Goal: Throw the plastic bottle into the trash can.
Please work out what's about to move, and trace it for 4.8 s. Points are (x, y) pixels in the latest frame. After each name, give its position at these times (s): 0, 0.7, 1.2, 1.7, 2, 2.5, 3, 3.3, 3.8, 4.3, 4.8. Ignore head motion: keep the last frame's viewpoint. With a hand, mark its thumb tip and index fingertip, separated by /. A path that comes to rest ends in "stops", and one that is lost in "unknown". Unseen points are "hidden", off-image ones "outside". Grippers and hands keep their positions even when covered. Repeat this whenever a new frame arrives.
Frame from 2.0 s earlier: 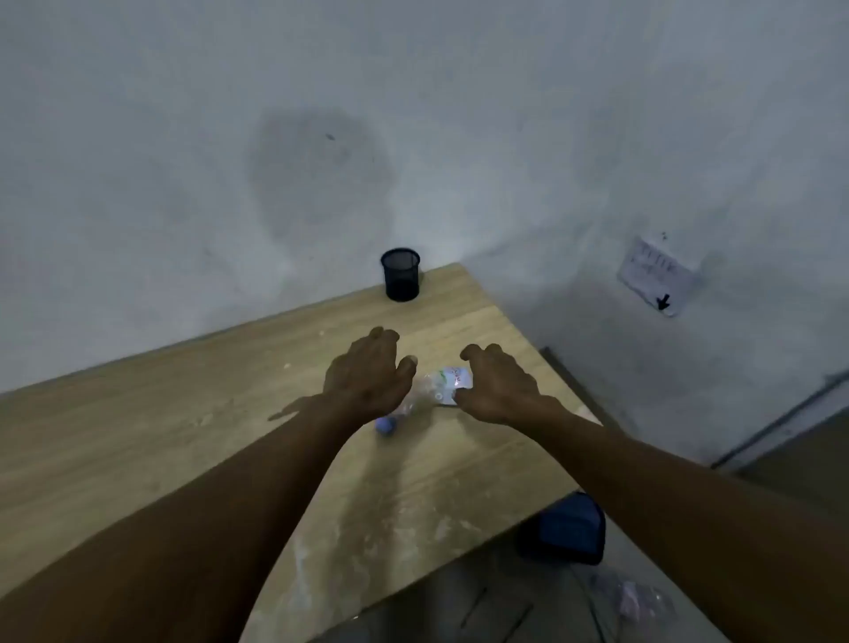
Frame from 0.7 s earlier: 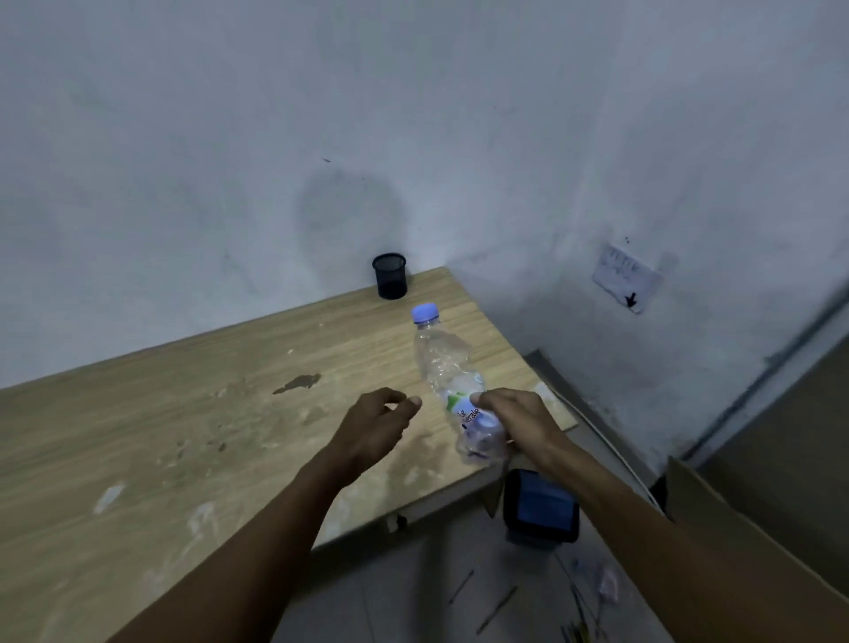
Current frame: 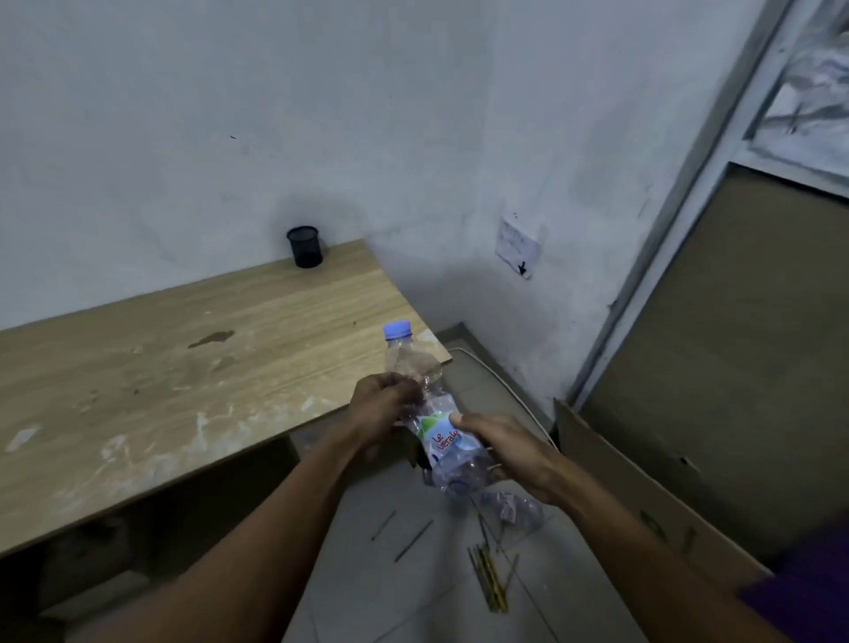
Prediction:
clear plastic bottle with blue-green label: (435, 418) (499, 446) (462, 465) (444, 454) (445, 454) (449, 451) (451, 457) (451, 457) hidden hidden hidden
blue trash can with swing lid: (422, 457) (422, 457) (422, 457) (422, 457) (449, 451) (449, 448) stops
left hand: (419, 383)/(422, 393) (483, 434)/(487, 434) (455, 461)/(448, 457) (437, 449)/(432, 443) (439, 450)/(434, 443) (447, 453)/(439, 444) (451, 458)/(440, 441) (437, 450)/(436, 447) (443, 451)/(441, 444) (439, 431)/(415, 422) (441, 432)/(426, 419)
right hand: (452, 416)/(442, 439) (566, 463)/(565, 467) (511, 479)/(508, 477) (471, 454)/(473, 428) (467, 452)/(468, 430) (469, 444)/(468, 440) (470, 444)/(467, 441) (470, 446)/(467, 442) (470, 448)/(465, 441) (471, 449)/(465, 442) (479, 464)/(477, 447)

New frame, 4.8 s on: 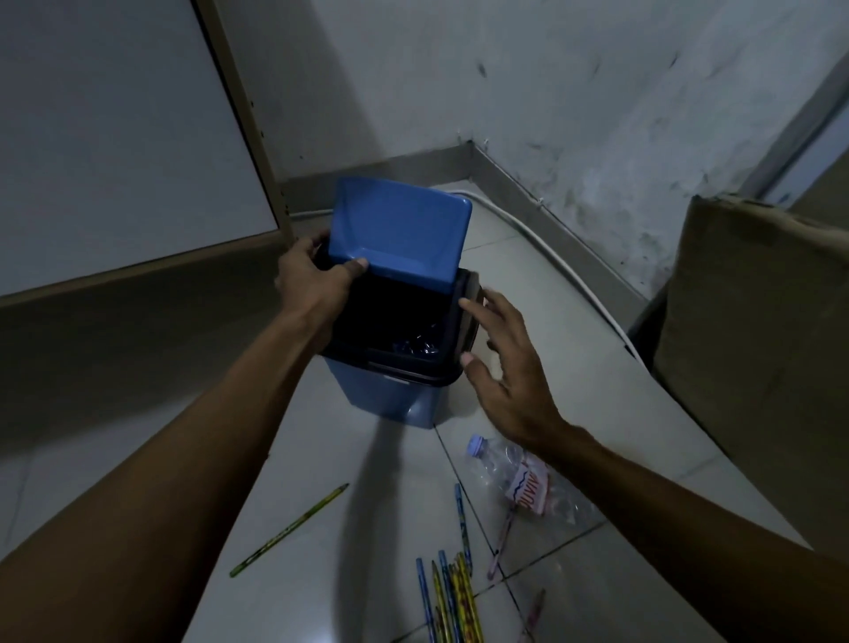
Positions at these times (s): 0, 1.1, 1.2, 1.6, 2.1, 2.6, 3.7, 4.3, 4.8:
clear plastic bottle with red-white label: (528, 481) (516, 291) (471, 276) (390, 321) (388, 326) hidden (382, 335) (393, 336) (393, 336)
left hand: (363, 259)/(328, 226) (366, 266)/(332, 235) (366, 268)/(331, 236) (362, 265)/(332, 236) (358, 264)/(332, 236) (360, 267)/(336, 235) (364, 266)/(338, 234) (356, 257)/(335, 237) (351, 246)/(336, 237)
right hand: (465, 356)/(462, 304) (492, 330)/(535, 235) (434, 315)/(497, 225) (377, 349)/(409, 268) (382, 354)/(367, 304) (400, 344)/(389, 325) (389, 346)/(387, 326) (423, 300)/(438, 242) (420, 291)/(448, 223)

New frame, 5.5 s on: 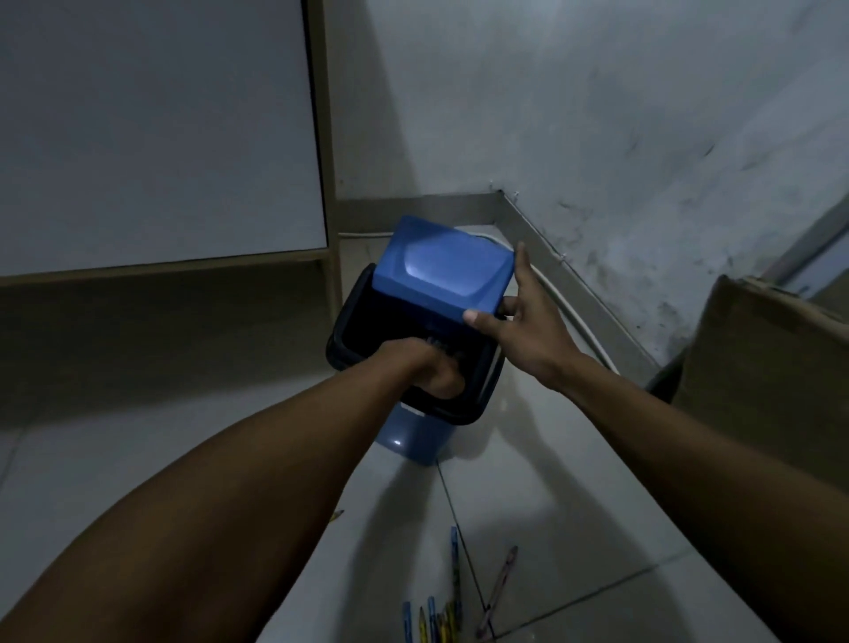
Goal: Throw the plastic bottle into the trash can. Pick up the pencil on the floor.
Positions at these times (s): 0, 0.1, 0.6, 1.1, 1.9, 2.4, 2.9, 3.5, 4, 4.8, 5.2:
blue trash can with swing lid: (424, 338) (422, 339) (419, 361) (422, 363) (416, 374) stops
pink pencil: hidden hidden hidden hidden (250, 481) (278, 480) (319, 515) (396, 559) hidden hidden hidden
yellow-green pencil: (337, 514) (337, 514) (337, 514) (337, 514) (337, 514) (282, 558) (327, 548) outside outside outside outside
light pink pencil: (497, 591) (497, 591) (497, 591) (497, 591) (497, 591) (497, 591) (497, 591) (485, 586) outside (408, 615) hidden
bunch of colorful pencils: hidden hidden hidden hidden hidden hidden (318, 524) (375, 614) outside outside outside
left hand: (455, 385)/(453, 359) (455, 382)/(455, 366) (378, 291)/(369, 281) (362, 310)/(360, 312) (236, 485)/(240, 482) (267, 497)/(256, 492) (307, 534)/(303, 522) (417, 582)/(411, 602) (445, 605)/outside (441, 635)/outside (353, 614)/outside
right hand: (465, 314)/(522, 241) (463, 313)/(512, 243) (471, 295)/(472, 308) (476, 320)/(500, 294) (378, 536)/(391, 538) (399, 568)/(404, 565) (511, 595)/(528, 592) (476, 595)/(490, 607) outside outside outside

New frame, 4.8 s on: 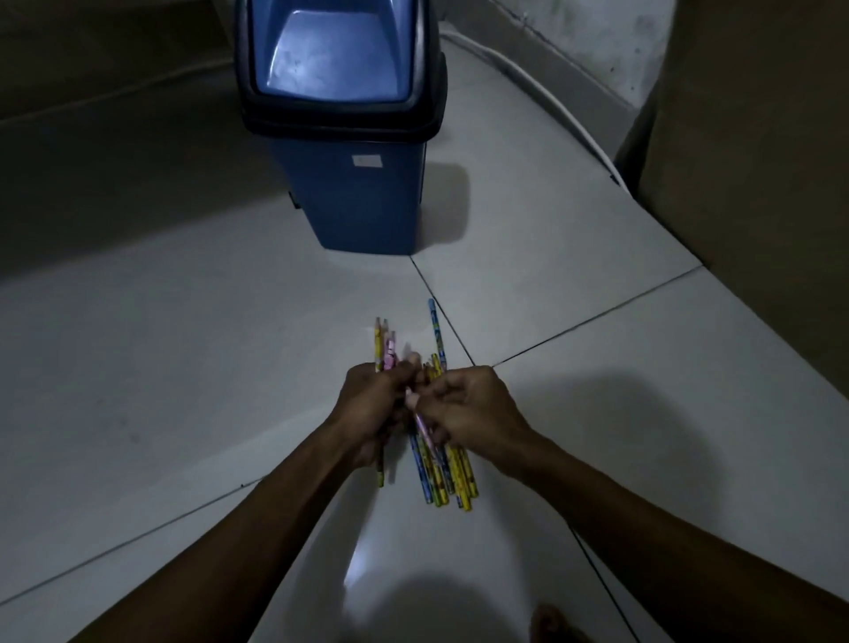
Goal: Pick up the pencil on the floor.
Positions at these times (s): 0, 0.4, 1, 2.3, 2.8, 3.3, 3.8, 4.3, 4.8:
yellow-green pencil: (379, 400) (317, 419) (359, 421) hidden hidden hidden hidden hidden hidden
dark pink pencil: (422, 427) (346, 436) hidden hidden hidden hidden hidden hidden hidden
yellow pencil: (458, 457) (458, 457) (406, 442) (355, 425) hidden hidden hidden hidden hidden
yellow pencil: hidden hidden hidden (382, 421) (364, 421) hidden hidden hidden hidden
yellow pencil: hidden hidden hidden (449, 446) (449, 446) (445, 451) (434, 440) (327, 442) hidden
bunch of colorful pencils: (386, 395) (325, 410) (366, 415) (352, 407) (345, 409) (341, 419) (344, 440) (327, 439) (334, 440)
left hand: (419, 355)/(419, 381) (337, 362)/(352, 386) (409, 373)/(410, 395) (373, 348)/(384, 377) (350, 353)/(363, 377) (350, 365)/(360, 386) (384, 388)/(389, 412) (352, 385)/(355, 406) (355, 382)/(360, 402)
right hand: (408, 398)/(418, 414) (426, 422)/(459, 417) (392, 428)/(398, 427) (419, 417)/(432, 426) (441, 442)/(453, 441) (436, 449)/(451, 431) (414, 435)/(434, 443) (414, 438)/(445, 419) (433, 446)/(440, 426)

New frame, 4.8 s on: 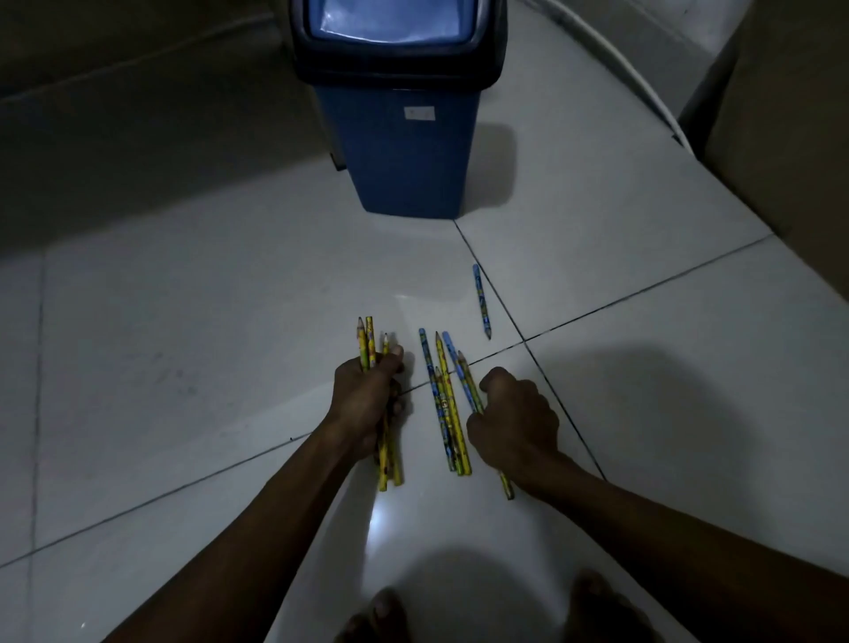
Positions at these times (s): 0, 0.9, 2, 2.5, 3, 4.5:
short blue pencil: (482, 301) (482, 301) (444, 315) (430, 337) (355, 328) hidden
long blue pencil: (471, 392) (411, 376) (353, 347) hidden hidden hidden
yellow patterned pencil: (484, 422) (434, 400) (353, 360) hidden hidden hidden
yellow pencil: (452, 403) (452, 403) (452, 403) (452, 403) (459, 403) (362, 376)
long blue pencil: (438, 399) (438, 399) (438, 399) (438, 399) (438, 399) (421, 390)
short yellow pencil: (450, 423) (450, 423) (450, 423) (450, 423) (450, 423) (433, 405)
bunch of colorful pencils: (379, 400) (396, 390) (345, 350) (395, 337) (347, 382) (350, 383)
left hand: (400, 345)/(405, 365) (420, 334)/(428, 356) (381, 300)/(370, 316) (428, 363)/(415, 373) (366, 332)/(367, 344) (374, 337)/(376, 346)
right hand: (477, 410)/(485, 392) (425, 389)/(436, 382) (477, 322)/(475, 324) (445, 329)/(443, 335) (438, 355)/(463, 339) (441, 410)/(446, 399)

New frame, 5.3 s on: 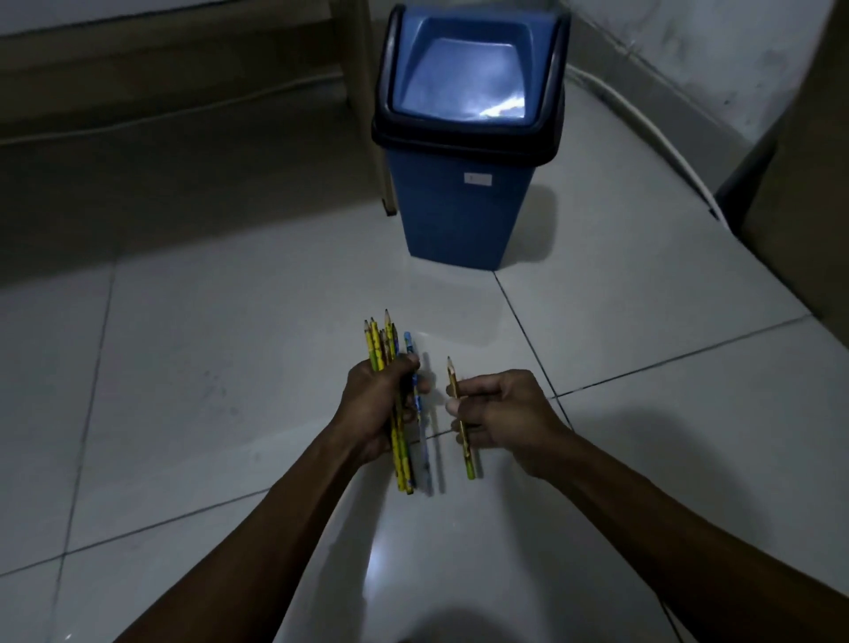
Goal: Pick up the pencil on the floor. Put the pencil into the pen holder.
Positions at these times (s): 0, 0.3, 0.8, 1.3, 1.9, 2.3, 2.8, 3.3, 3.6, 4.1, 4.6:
long blue pencil: (417, 398) (414, 424) hidden hidden hidden hidden hidden hidden hidden hidden hidden
bunch of colorful pencils: (394, 402) (408, 410) (374, 284) outside hidden hidden hidden hidden outside outside outside
left hand: (415, 356)/(421, 368) (447, 371)/(441, 382) (409, 237)/(392, 250) outside unknown
right hand: (445, 406)/(446, 395) (432, 401)/(452, 379) (479, 312)/(487, 307) outside unknown

